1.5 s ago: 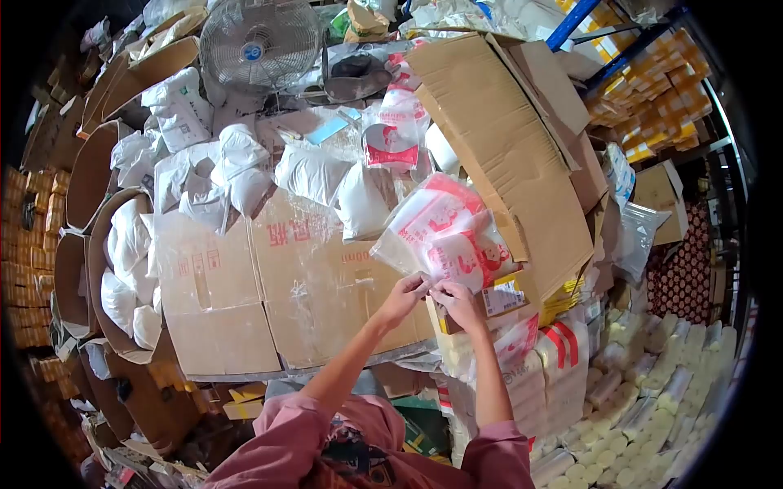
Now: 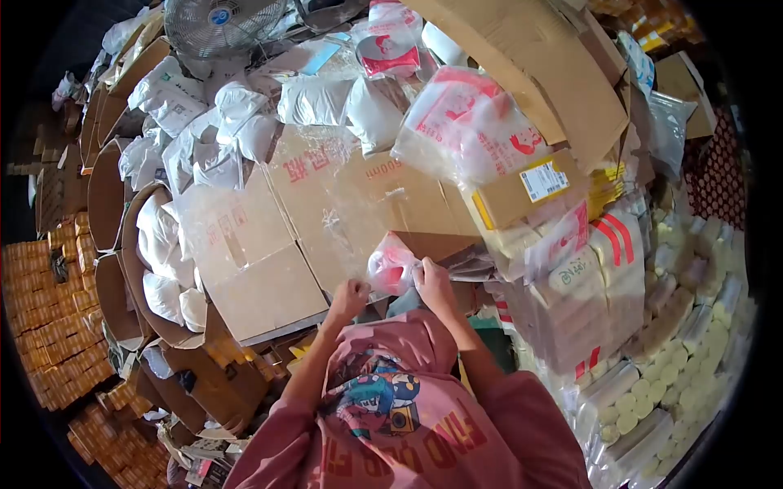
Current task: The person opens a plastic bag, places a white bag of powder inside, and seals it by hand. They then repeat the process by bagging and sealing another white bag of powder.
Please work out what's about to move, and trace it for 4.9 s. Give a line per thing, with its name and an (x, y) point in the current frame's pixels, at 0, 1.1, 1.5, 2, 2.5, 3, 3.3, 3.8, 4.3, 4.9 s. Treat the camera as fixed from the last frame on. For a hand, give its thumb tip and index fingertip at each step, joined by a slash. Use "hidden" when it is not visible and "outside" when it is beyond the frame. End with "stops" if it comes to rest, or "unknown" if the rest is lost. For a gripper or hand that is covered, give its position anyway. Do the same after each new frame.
red-printed plastic pack of zip bags: (391, 268) (381, 259) (382, 251) (385, 247) (390, 256) (386, 270) (383, 273) (383, 272) stops
left hand: (366, 285)/(362, 293) (386, 278)/(381, 269) (391, 265)/(387, 253) (394, 261)/(393, 258) (394, 264)/(389, 260) (377, 274)/(382, 273) (375, 270)/(374, 270) (375, 272)/(373, 271) (367, 263)/(364, 265) (364, 262)/(361, 264)
right hand: (416, 267)/(424, 271) (394, 258)/(397, 261) (395, 255)/(397, 253) (398, 251)/(399, 243) (404, 247)/(394, 235) (394, 248)/(390, 241) (382, 251)/(388, 243) (379, 253)/(389, 244) (373, 256)/(385, 245) (372, 254)/(384, 246)

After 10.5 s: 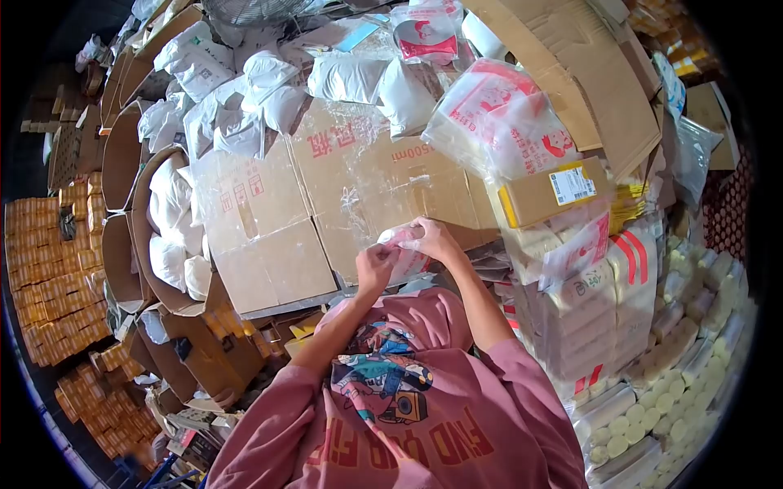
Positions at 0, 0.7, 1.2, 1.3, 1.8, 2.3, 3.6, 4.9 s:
red-printed plastic pack of zip bags: (404, 253) (406, 251) (411, 249) (412, 247) (419, 242) (423, 248) (461, 254) (530, 161)
clear zip bag with red seal: hidden hidden hidden hidden hidden (384, 289) (251, 329) (263, 279)
left hand: (397, 251)/(391, 253) (401, 249)/(396, 248) (405, 262)/(405, 260) (412, 269)/(411, 262) (427, 254)/(424, 255) (327, 312)/(321, 305) (184, 340)/(175, 332) (188, 293)/(186, 284)
right hand: (403, 244)/(416, 226) (408, 243)/(416, 227) (418, 243)/(425, 226) (422, 243)/(428, 226) (427, 244)/(435, 229) (431, 244)/(442, 232) (494, 248)/(492, 254) (567, 204)/(561, 200)

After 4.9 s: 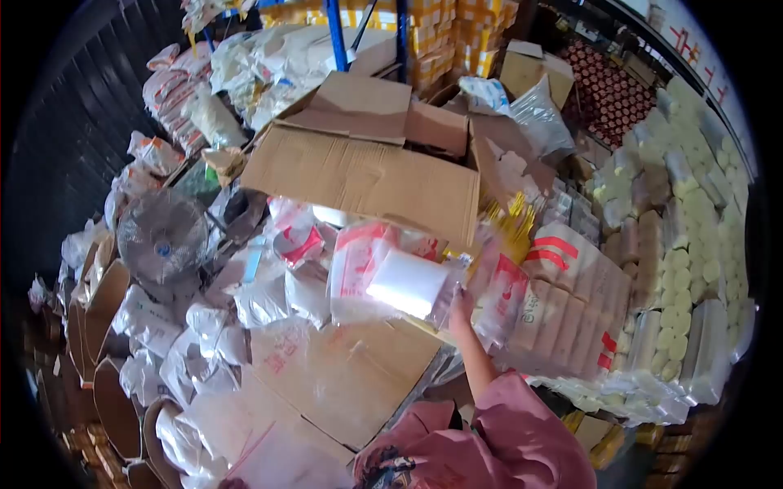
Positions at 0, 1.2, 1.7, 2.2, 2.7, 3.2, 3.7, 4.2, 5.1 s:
red-printed plastic pack of zip bags: (410, 284) (421, 259) stops
clear zip bag with red seal: (281, 461) (321, 430) (371, 394) (379, 375) (393, 397) (380, 373) (379, 386) (379, 388) (436, 315)
left hand: (238, 484)/(234, 481) (291, 439)/(287, 442) (333, 385)/(324, 362) (357, 379)/(351, 357) (355, 387)/(353, 368) (337, 383)/(339, 374) (339, 385)/(344, 378) (345, 387)/(344, 380) (402, 305)/(398, 307)
right hand: (456, 286)/(452, 286) (326, 402)/(318, 368) (389, 350)/(384, 345) (397, 337)/(387, 337) (394, 342)/(374, 342) (403, 341)/(394, 340) (401, 343)/(393, 342) (397, 347)/(393, 345) (495, 302)/(488, 299)

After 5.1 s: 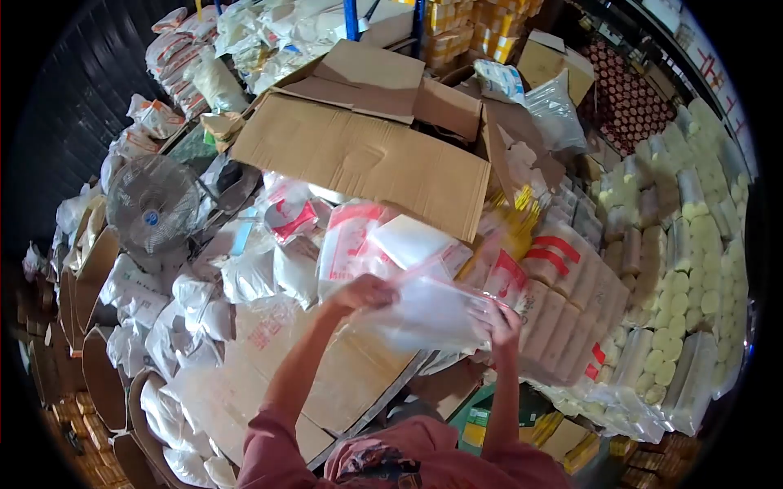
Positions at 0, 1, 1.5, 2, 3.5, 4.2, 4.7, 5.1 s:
clear zip bag with red seal: (428, 314) (320, 408) outside outside outside outside outside outside
left hand: (393, 299)/(389, 300) (308, 409)/(309, 403) outside outside outside outside outside outside
right hand: (493, 307)/(485, 302) (328, 394)/(330, 390) (262, 481)/(257, 474) outside outside outside outside outside

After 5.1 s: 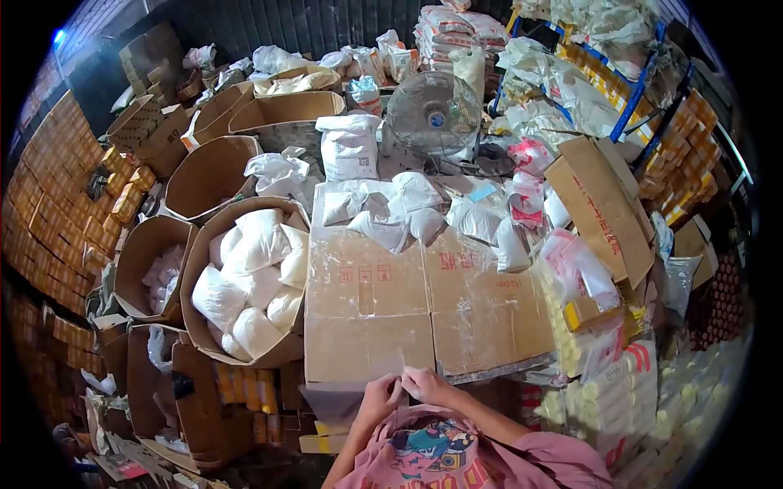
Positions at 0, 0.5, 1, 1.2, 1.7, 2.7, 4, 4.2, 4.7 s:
clear zip bag with red seal: (361, 397) (354, 400) (357, 396) (357, 395) (353, 399) (372, 401) (369, 428) (384, 418) (364, 431)
left hand: (400, 382)/(399, 382) (396, 382)/(390, 382) (399, 383)/(395, 387) (403, 383)/(397, 384) (391, 386)/(384, 388) (382, 377)/(376, 383) (315, 402)/(333, 394) (339, 400)/(353, 392) (305, 368)/(338, 374)
right hand: (402, 379)/(406, 380) (396, 374)/(400, 378) (403, 381)/(407, 384) (403, 379)/(409, 382) (408, 383)/(415, 384) (395, 405)/(401, 402) (447, 394)/(439, 412) (436, 362)/(432, 384) (426, 391)/(427, 399)

